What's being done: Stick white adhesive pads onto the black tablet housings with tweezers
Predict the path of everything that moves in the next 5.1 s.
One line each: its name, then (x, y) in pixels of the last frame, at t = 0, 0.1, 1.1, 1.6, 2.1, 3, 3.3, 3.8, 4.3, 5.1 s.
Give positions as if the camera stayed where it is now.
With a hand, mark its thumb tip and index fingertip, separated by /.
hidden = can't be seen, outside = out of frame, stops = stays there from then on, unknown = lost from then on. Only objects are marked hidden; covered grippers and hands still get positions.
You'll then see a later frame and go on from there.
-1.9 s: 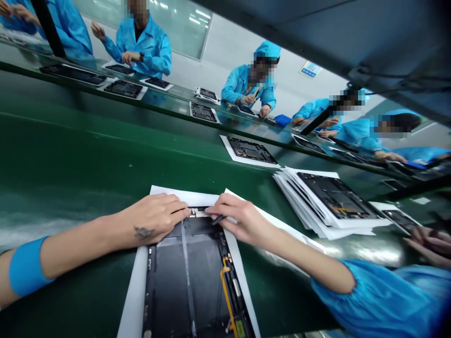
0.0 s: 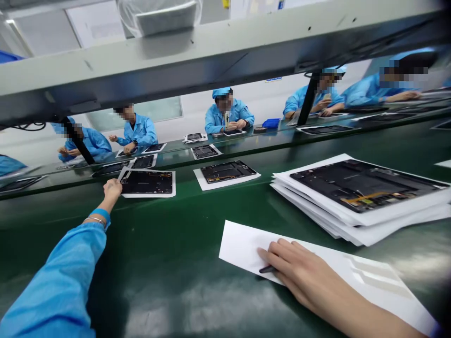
black tweezers: (267, 269) (267, 272) (268, 278) (308, 253) (446, 261) (424, 251) (419, 252) (421, 241) (210, 225) (207, 225)
black tablet housing on white sheet: hidden (152, 186) (135, 191) stops
black tablet housing on white sheet: (227, 171) (227, 171) (215, 172) (192, 199) (189, 292) outside stops
white adhesive pad: (384, 284) (384, 284) (384, 284) (384, 284) (384, 284) (399, 280) (394, 279) (343, 256) (202, 252) (203, 253)
right hand: (274, 261)/(260, 263) (277, 263)/(260, 263) (273, 270)/(261, 274) (295, 252)/(273, 244) (440, 258)/(415, 254) (407, 242)/(405, 257) (406, 249)/(403, 260) (405, 228)/(369, 233) (200, 221)/(210, 233) (199, 221)/(213, 238)

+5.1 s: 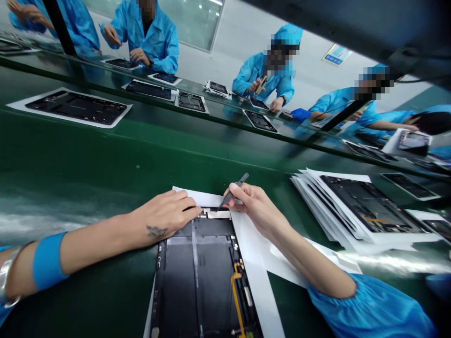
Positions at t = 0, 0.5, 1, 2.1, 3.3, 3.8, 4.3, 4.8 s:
black tweezers: (234, 190) (235, 189) (233, 190) (234, 215) (254, 200) (255, 202) (254, 202) (285, 183)
left hand: (186, 215)/(196, 215) (187, 214)/(196, 215) (186, 214)/(201, 213) (188, 214)/(199, 212) (186, 213)/(205, 211) (186, 213)/(205, 211) (185, 213)/(204, 212) (200, 214)/(224, 212)
right hand: (228, 183)/(233, 204) (227, 182)/(233, 204) (227, 183)/(233, 204) (221, 215)/(214, 216) (248, 195)/(241, 204) (249, 198)/(241, 207) (248, 198)/(240, 207) (267, 182)/(251, 182)

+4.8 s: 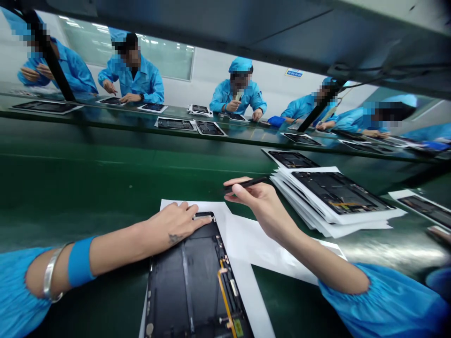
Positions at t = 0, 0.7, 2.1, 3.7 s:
black tweezers: (245, 184) (193, 221) (207, 221) hidden
black tablet housing on white sheet: (194, 282) (194, 282) (194, 282) (151, 146)
left hand: (190, 221)/(211, 217) (173, 228)/(189, 221) (172, 230)/(187, 223) (139, 129)/(141, 129)
right hand: (231, 185)/(224, 187) (200, 217)/(199, 223) (201, 225)/(195, 224) (238, 170)/(237, 169)

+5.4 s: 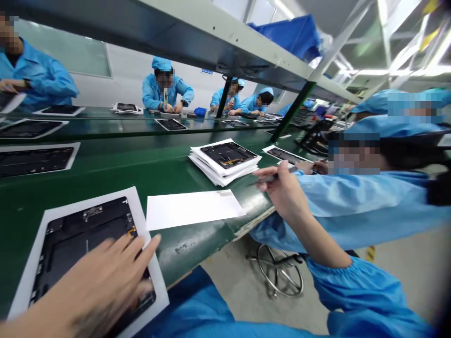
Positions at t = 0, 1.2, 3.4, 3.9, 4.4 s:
black tweezers: (276, 175) (245, 188) hidden (167, 184) (153, 184)
black tablet housing on white sheet: (88, 253) (108, 278) (108, 278) (108, 278) (111, 274)
nearly empty white backing sheet: (194, 207) (193, 222) hidden hidden hidden
white adhesive pad: (225, 193) (232, 200) hidden (147, 200) (139, 204)
left hand: (139, 280)/(159, 252) (217, 212)/(230, 214) unknown
right hand: (280, 159)/(254, 175) (238, 185)/(237, 195) unknown

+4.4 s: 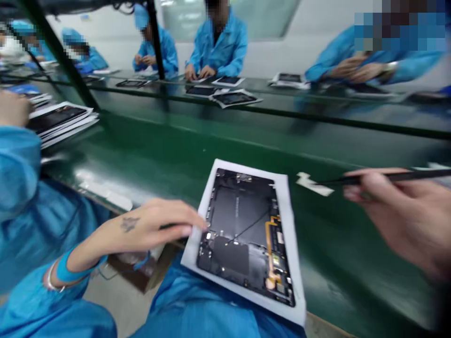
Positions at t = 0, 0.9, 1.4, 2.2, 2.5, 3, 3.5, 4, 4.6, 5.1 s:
black tweezers: (333, 181) (289, 164) (287, 164) (286, 164) (286, 165) (287, 165) (284, 174) (282, 178) (303, 198) (323, 165)
white adhesive pad: (290, 189) (267, 181) stops
left hand: (188, 230)/(205, 231) (237, 178)/(247, 184) (237, 179)/(245, 186) (238, 177)/(245, 187) (237, 179)/(245, 187) (236, 179)/(249, 186) (239, 180)/(250, 185) (241, 179)/(249, 185) (242, 181)/(255, 186) (252, 186)/(273, 190)

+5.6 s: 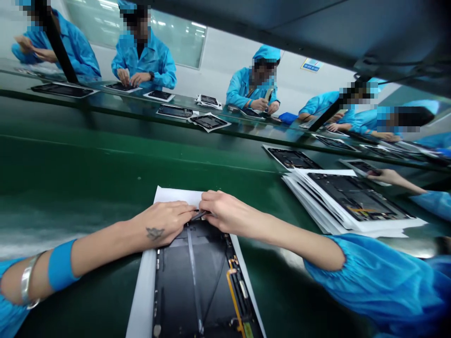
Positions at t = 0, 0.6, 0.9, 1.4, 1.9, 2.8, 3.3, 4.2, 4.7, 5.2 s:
black tweezers: (199, 215) (227, 215) (228, 228) (214, 223) (256, 220) (279, 242) (276, 237) (294, 238) (304, 238) hidden
black tablet housing on white sheet: (202, 280) (202, 280) (202, 280) (202, 280) (198, 261) (206, 127) stops
full sheet of white adhesive pads: hidden hidden hidden hidden hidden hidden hidden hidden (274, 234) (331, 265)
left hand: (182, 220)/(195, 216) (184, 221)/(196, 220) (182, 222)/(197, 219) (183, 218)/(196, 219) (184, 198)/(180, 201) (219, 20)/(226, 5) outside unknown
right hand: (206, 214)/(205, 220) (220, 216)/(215, 220) (224, 227)/(211, 224) (212, 219)/(199, 219) (250, 217)/(248, 226) (271, 231)/(273, 244) (270, 230)/(269, 243) unknown

